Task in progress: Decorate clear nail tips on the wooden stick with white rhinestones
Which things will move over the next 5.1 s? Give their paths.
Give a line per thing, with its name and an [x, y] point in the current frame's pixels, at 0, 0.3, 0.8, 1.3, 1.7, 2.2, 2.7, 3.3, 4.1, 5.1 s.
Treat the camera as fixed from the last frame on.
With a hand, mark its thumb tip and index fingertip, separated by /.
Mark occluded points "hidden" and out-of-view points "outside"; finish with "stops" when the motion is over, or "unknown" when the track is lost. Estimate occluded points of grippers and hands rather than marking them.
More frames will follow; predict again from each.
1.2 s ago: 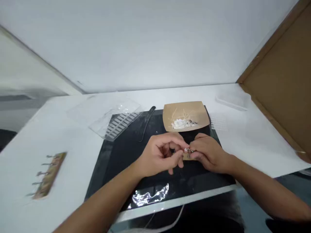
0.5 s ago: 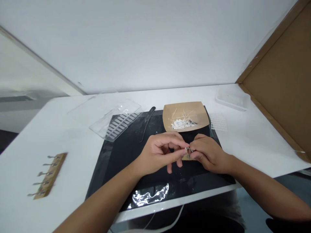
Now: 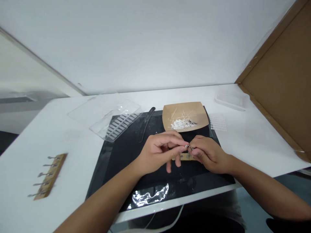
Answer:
small metal nail-tip holder peg: [190, 148] [190, 148] [189, 149] [188, 149] [187, 149] [187, 149] [187, 150] [184, 152] [188, 143] [187, 145]
clear nail tip: [187, 146] [186, 146] [186, 146] [186, 145] [185, 143] [177, 132] [166, 123] [167, 120] hidden hidden
left hand: [184, 150]/[189, 146] [184, 150]/[189, 147] [184, 148]/[186, 148] [185, 146]/[186, 148] [182, 146]/[185, 146] [175, 135]/[177, 134] [163, 125]/[165, 125] [164, 122]/[166, 123] [176, 140]/[181, 135] [182, 146]/[188, 144]
right hand: [193, 152]/[194, 159] [192, 152]/[193, 158] [192, 152]/[192, 158] [191, 152]/[190, 158] [190, 152]/[189, 158] [188, 152]/[188, 158] [188, 151]/[188, 157] [187, 153]/[187, 158] [189, 144]/[188, 149] [186, 144]/[188, 151]

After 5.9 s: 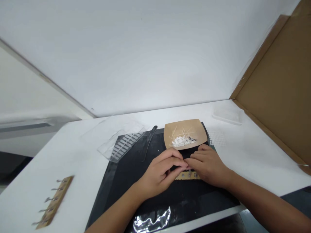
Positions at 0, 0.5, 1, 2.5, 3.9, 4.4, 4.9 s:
left hand: [183, 166]/[188, 167] [181, 165]/[189, 163] [180, 168]/[190, 163] [186, 177]/[187, 176] [184, 175]/[184, 174] stops
right hand: [190, 160]/[190, 168] [187, 165]/[186, 172] [187, 168]/[188, 178] [181, 184]/[184, 172] [188, 190]/[187, 171] [189, 186]/[187, 171] [189, 184]/[188, 171]

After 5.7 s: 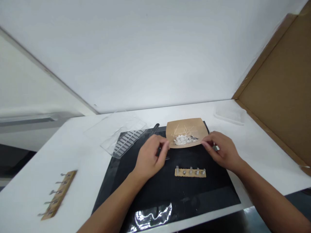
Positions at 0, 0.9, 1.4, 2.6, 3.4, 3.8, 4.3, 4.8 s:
black nail file: [155, 130] [155, 130] [155, 130] [152, 128] [153, 137] [157, 128] [180, 137] [180, 141]
clear nail tip: [167, 159] [168, 159] [165, 143] [190, 145] [193, 146] [190, 145] [185, 142] [184, 139]
left hand: [167, 142]/[168, 145] [167, 158]/[167, 161] [164, 142]/[167, 143] [155, 135]/[153, 136] [148, 141]/[147, 143] [154, 131]/[151, 133] [172, 142]/[175, 141] [177, 146]/[174, 151]
right hand: [203, 143]/[203, 144] [207, 135]/[208, 138] [202, 145]/[205, 150] [191, 144]/[194, 146] [194, 143]/[197, 148] [192, 144]/[195, 147] [187, 141]/[190, 146] [187, 139]/[188, 142]

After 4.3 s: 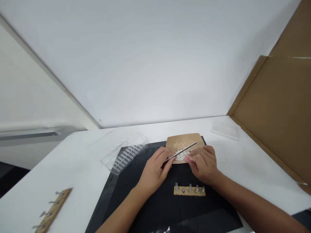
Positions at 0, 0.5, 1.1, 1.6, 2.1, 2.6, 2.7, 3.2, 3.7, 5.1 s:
clear nail tip: [186, 157] [184, 155] [187, 153] [187, 153] [186, 152] [185, 153] [184, 153] [184, 147] [183, 148] [184, 151]
left hand: [173, 157]/[176, 156] [178, 161]/[175, 166] [179, 162]/[178, 166] [177, 162]/[181, 159] [178, 161]/[181, 158] [177, 161]/[178, 160] [177, 161]/[179, 158] [178, 159]/[180, 156] [178, 158]/[179, 157] [178, 160]/[180, 160]
right hand: [187, 157]/[190, 161] [187, 154]/[188, 157] [189, 152]/[192, 157] [189, 152]/[191, 157] [187, 152]/[191, 156] [185, 151]/[189, 156] [185, 152]/[189, 157] [186, 147]/[190, 151] [184, 148]/[187, 152] [185, 151]/[189, 155]

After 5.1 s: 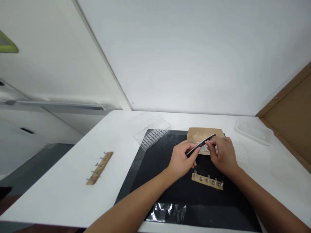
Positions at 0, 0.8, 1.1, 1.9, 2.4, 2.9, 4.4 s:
black nail file: [201, 145] [201, 145] [201, 144] [199, 143] [199, 143] [200, 142] [175, 127]
left hand: [201, 149]/[201, 149] [201, 149]/[201, 150] [201, 148]/[202, 150] [199, 148]/[201, 148] [200, 147]/[201, 147] [200, 147]/[202, 146] [174, 129]/[174, 123]
right hand: [207, 142]/[210, 147] [209, 138]/[210, 145] [207, 139]/[208, 145] [203, 141]/[206, 147] [204, 140]/[206, 146] [206, 139]/[208, 145] [212, 144]/[217, 149]

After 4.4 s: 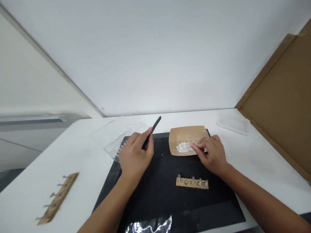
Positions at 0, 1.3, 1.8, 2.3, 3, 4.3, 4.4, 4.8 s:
black nail file: [152, 132] [159, 142] stops
clear nail tip: [191, 145] [189, 165] [188, 165] [186, 166] [187, 175] [187, 180] stops
left hand: [151, 135]/[150, 128] [187, 163]/[187, 162] [189, 168]/[185, 164] [188, 169]/[180, 162] [188, 178]/[184, 169] [174, 169]/[179, 174] stops
right hand: [193, 145]/[199, 150] [188, 165]/[201, 174] [186, 170]/[197, 168] [184, 178]/[187, 165] [182, 182]/[192, 180] [182, 186]/[193, 182] stops

